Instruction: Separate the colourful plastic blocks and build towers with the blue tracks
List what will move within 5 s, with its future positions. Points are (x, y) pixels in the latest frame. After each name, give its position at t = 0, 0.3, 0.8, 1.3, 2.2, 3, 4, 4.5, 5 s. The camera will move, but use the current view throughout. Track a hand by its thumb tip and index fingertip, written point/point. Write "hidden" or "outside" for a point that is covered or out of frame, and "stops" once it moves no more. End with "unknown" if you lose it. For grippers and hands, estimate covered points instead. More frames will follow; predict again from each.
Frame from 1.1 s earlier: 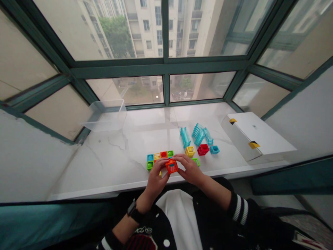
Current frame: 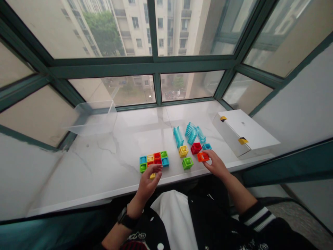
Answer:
orange cube block: (203, 157) (201, 161) (198, 164) stops
left hand: (160, 172)/(161, 167) (159, 173)/(160, 168) (158, 172)/(160, 168) (157, 171)/(158, 167) (155, 171)/(157, 167) (149, 169)/(150, 166) stops
right hand: (205, 161)/(202, 152) (203, 165)/(198, 157) (203, 164)/(200, 154) (195, 150)/(199, 140) (194, 151)/(197, 144) (193, 152)/(198, 140) (184, 149)/(181, 148) stops

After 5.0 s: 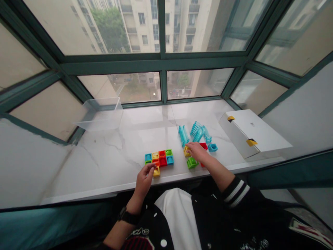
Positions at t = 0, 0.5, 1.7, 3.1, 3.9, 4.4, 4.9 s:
yellow cube block: (156, 172) (156, 172) (156, 172) (155, 173) (170, 156) (196, 142) (193, 143)
left hand: (154, 167)/(155, 165) (154, 168)/(156, 166) (155, 169)/(156, 166) (156, 172)/(157, 164) (169, 160)/(168, 153) (184, 150)/(182, 142) (188, 154)/(187, 147)
right hand: (187, 150)/(184, 146) (187, 150)/(184, 146) (187, 150)/(185, 146) (168, 173)/(164, 167) (170, 160)/(170, 151) (196, 146)/(195, 139) (193, 147)/(192, 141)

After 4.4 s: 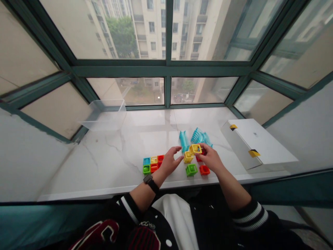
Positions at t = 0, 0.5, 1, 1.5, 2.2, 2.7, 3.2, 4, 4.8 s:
left hand: (183, 157)/(182, 148) (187, 161)/(186, 153) (187, 161)/(187, 155) (187, 160)/(187, 155) (187, 161)/(187, 154) (188, 160)/(187, 155) (187, 161)/(187, 154) (144, 166)/(145, 162) (144, 168)/(144, 163)
right hand: (196, 153)/(195, 146) (193, 154)/(192, 147) (191, 155)/(190, 149) (191, 155)/(191, 149) (191, 155)/(191, 149) (193, 158)/(192, 150) (193, 158)/(191, 150) (193, 158)/(191, 149) (188, 162)/(182, 159)

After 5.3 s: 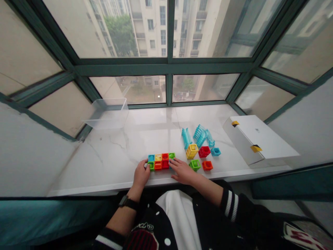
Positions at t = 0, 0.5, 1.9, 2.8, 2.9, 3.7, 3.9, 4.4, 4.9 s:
orange cube block: (158, 165) (157, 166) (154, 167) (169, 164) (169, 163) (168, 165) (167, 167) (170, 163) (182, 165)
green cube block: (151, 166) (150, 167) (148, 171) (160, 166) (160, 164) (158, 177) (160, 178) (163, 171) (169, 170)
left hand: (148, 165)/(149, 160) (147, 166)/(148, 160) (147, 168)/(148, 163) (160, 163)/(162, 161) (157, 161)/(158, 160) (161, 163)/(164, 166) (164, 167)/(167, 164) (170, 169)/(166, 160) (177, 174)/(174, 160)
right hand: (172, 178)/(167, 164) (173, 178)/(168, 164) (173, 178)/(167, 163) (168, 170)/(168, 158) (169, 169)/(169, 157) (171, 171)/(168, 158) (170, 173)/(166, 159) (170, 169)/(170, 158) (180, 170)/(179, 157)

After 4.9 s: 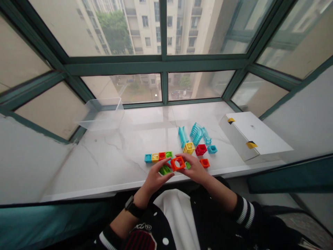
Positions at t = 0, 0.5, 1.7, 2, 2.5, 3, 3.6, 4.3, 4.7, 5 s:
orange cube block: (178, 164) (211, 157) (208, 161) stops
green cube block: (165, 170) (158, 169) stops
left hand: (173, 173)/(171, 159) (165, 168)/(163, 164) stops
right hand: (177, 169)/(176, 156) (211, 161)/(212, 152) (204, 166)/(206, 159) (204, 167)/(206, 160) (202, 166)/(205, 161) (202, 165)/(204, 160) (202, 165)/(204, 159) (203, 168)/(204, 159) stops

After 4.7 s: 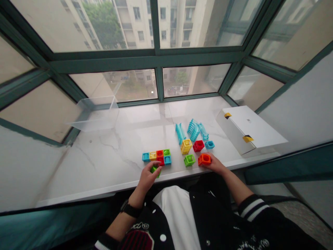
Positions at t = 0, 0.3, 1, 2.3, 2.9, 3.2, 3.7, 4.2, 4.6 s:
green cube block: (155, 170) (155, 170) (154, 171) (154, 163) (168, 168) (170, 167) (179, 156) (197, 154) (194, 156)
left hand: (160, 167)/(160, 164) (160, 167)/(160, 164) (160, 167)/(160, 164) (150, 160)/(153, 157) (166, 166)/(166, 157) (169, 163)/(167, 155) (180, 166)/(176, 153) (189, 167)/(186, 154) (190, 167)/(187, 158)
right hand: (201, 165)/(201, 156) (201, 165)/(201, 158) (204, 164)/(203, 156) (222, 152)/(219, 145) (174, 165)/(173, 164) (175, 169)/(176, 169) (184, 158)/(185, 160) (199, 158)/(196, 149) (198, 160)/(194, 152)

